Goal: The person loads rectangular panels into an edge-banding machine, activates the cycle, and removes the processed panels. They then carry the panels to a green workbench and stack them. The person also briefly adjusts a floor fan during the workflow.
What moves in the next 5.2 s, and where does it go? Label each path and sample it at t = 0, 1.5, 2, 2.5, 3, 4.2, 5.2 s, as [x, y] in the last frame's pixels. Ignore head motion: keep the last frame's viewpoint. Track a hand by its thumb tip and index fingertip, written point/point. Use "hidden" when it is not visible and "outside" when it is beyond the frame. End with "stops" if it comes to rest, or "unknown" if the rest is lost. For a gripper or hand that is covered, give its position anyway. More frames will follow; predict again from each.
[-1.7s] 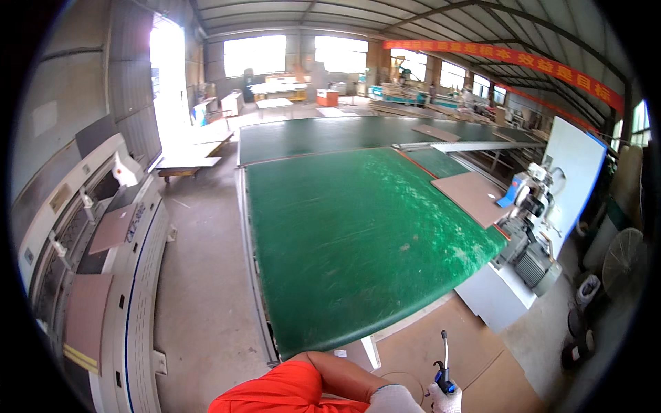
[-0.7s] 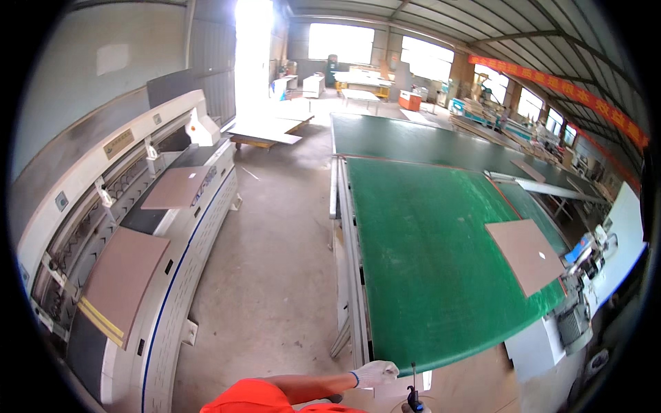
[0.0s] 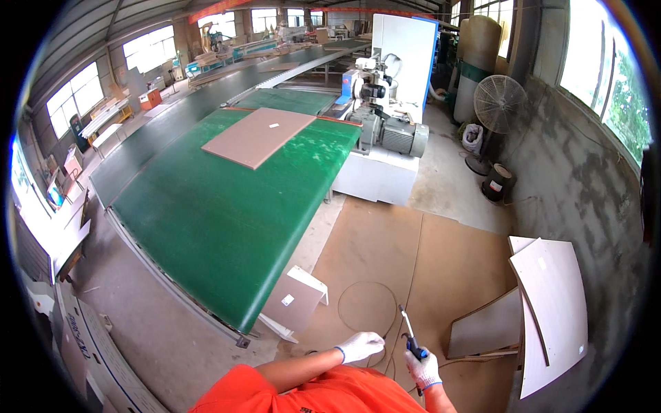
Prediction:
blue and black air blow gun: [414, 348] outside outside hidden hidden [122, 399] hidden
left hand: [382, 347]/[382, 344] [422, 405]/[420, 405] outside unknown
right hand: [406, 354]/[408, 355] outside outside unknown

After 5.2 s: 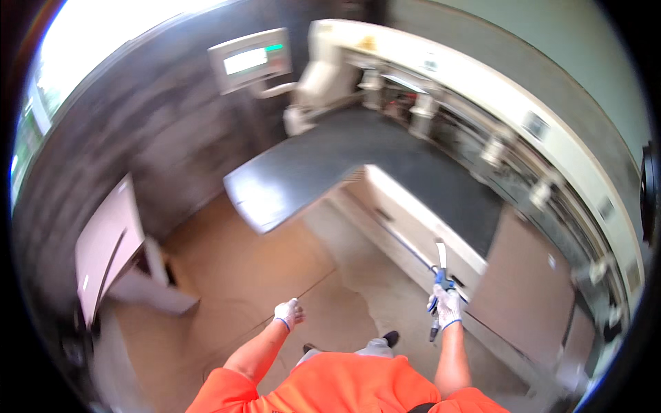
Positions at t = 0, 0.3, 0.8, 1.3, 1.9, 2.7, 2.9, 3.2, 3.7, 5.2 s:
blue and black air blow gun: [441, 281] [265, 271] [190, 229] [155, 234] [117, 287] outside outside outside outside [438, 407]
left hand: [295, 298]/[298, 303] [217, 324]/[226, 324] [138, 313]/[144, 313] [100, 316]/[105, 320] [115, 314]/[117, 319] outside unknown
right hand: [436, 285]/[436, 292] [268, 281]/[275, 288] [192, 236]/[198, 240] [157, 244]/[163, 248] [110, 283]/[116, 289] outside outside outside outside outside

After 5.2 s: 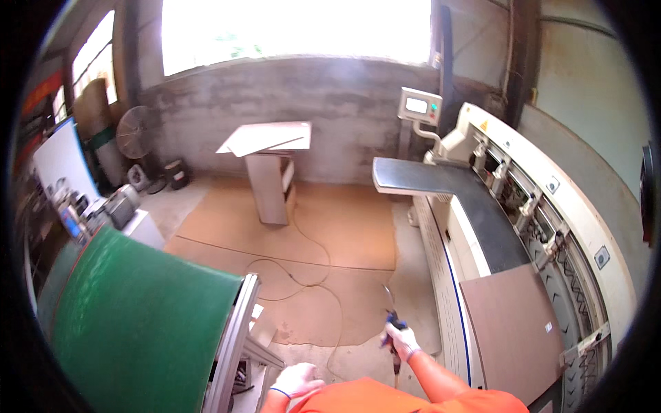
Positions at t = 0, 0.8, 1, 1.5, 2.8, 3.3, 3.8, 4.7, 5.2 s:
blue and black air blow gun: [395, 323] [384, 198] [347, 172] [335, 162] [459, 201] [476, 225] [477, 202] [455, 242] [409, 245]
narrow rectangular brown panel: [264, 138] [264, 138] [264, 138] [267, 146] [432, 166] [471, 181] [478, 183] [476, 188] [476, 188]
left hand: [323, 383]/[312, 367] [310, 187]/[309, 189] [297, 170]/[298, 176] [251, 160]/[252, 164] [399, 172]/[401, 172] [449, 190]/[451, 187] [463, 198]/[470, 193] [438, 198]/[440, 192] [400, 225]/[397, 233]
right hand: [386, 323]/[386, 331] [380, 199]/[380, 204] [343, 174]/[348, 181] [332, 161]/[336, 168] [456, 198]/[453, 204] [472, 220]/[469, 224] [474, 199]/[475, 204] [453, 239]/[452, 249] [405, 244]/[405, 252]

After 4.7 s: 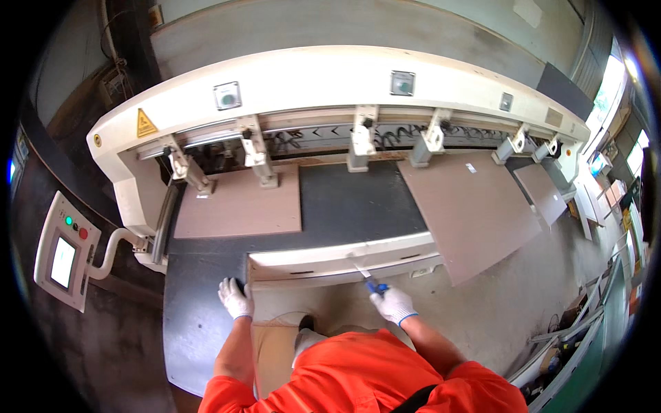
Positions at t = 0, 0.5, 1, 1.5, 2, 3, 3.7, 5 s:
blue and black air blow gun: [376, 288] [394, 359] [382, 354] [391, 374] [411, 372] [457, 395] [455, 393] outside
left hand: [247, 287]/[232, 279] [292, 351]/[300, 351] outside outside [437, 409]/[434, 406] [526, 412]/outside [528, 412]/outside unknown
right hand: [377, 292]/[385, 292] [402, 368]/[401, 361] [393, 359]/[392, 349] [409, 364]/[404, 356] [423, 362]/[414, 360] [463, 388]/[457, 388] [462, 383]/[453, 385] outside

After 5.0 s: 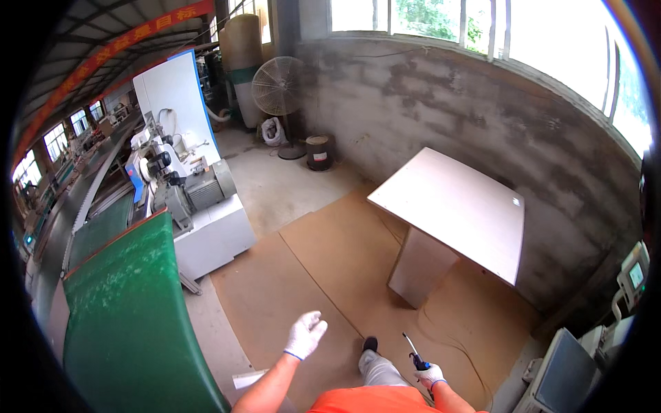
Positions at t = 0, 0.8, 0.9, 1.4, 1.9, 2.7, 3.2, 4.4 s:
blue and black air blow gun: [418, 361] [323, 210] [326, 199] [326, 164] [318, 143] [297, 143] [282, 145] [283, 138]
pedestal fan with wire cage: [280, 86] [280, 86] [280, 86] [280, 86] [280, 86] [282, 92] [294, 93] [290, 98]
left hand: [323, 324]/[317, 314] [265, 288]/[265, 299] [262, 258]/[259, 267] [252, 171]/[250, 175] [228, 143]/[226, 144] [281, 87]/[283, 88] [295, 85]/[296, 89] [276, 90]/[277, 93]
right hand: [414, 374]/[417, 373] [321, 215]/[324, 217] [324, 205]/[327, 207] [323, 168]/[325, 168] [313, 145]/[316, 146] [292, 144]/[293, 146] [274, 145]/[275, 148] [280, 137]/[282, 139]

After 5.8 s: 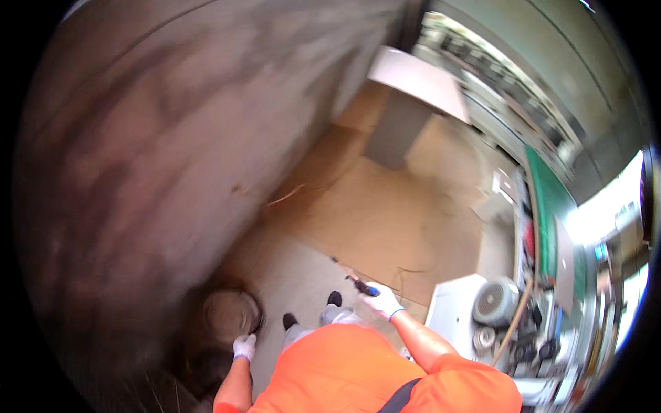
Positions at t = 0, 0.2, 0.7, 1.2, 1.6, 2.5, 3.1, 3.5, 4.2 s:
blue and black air blow gun: [365, 288] [383, 279] [472, 241] [511, 211] [508, 210] [505, 149] [515, 138] [527, 149] [535, 160]
left hand: [254, 334]/[252, 335] [260, 302]/[259, 305] [324, 239]/[318, 245] [409, 170]/[406, 171] [485, 153]/[483, 157] [455, 128]/[452, 128] [486, 124]/[485, 124] [505, 140]/[504, 140] [537, 169]/[537, 172]
right hand: [359, 295]/[361, 289] [372, 283]/[376, 280] [463, 236]/[465, 236] [507, 207]/[507, 213] [504, 207]/[504, 213] [503, 146]/[502, 150] [513, 135]/[513, 138] [526, 146]/[524, 149] [536, 157]/[533, 161]

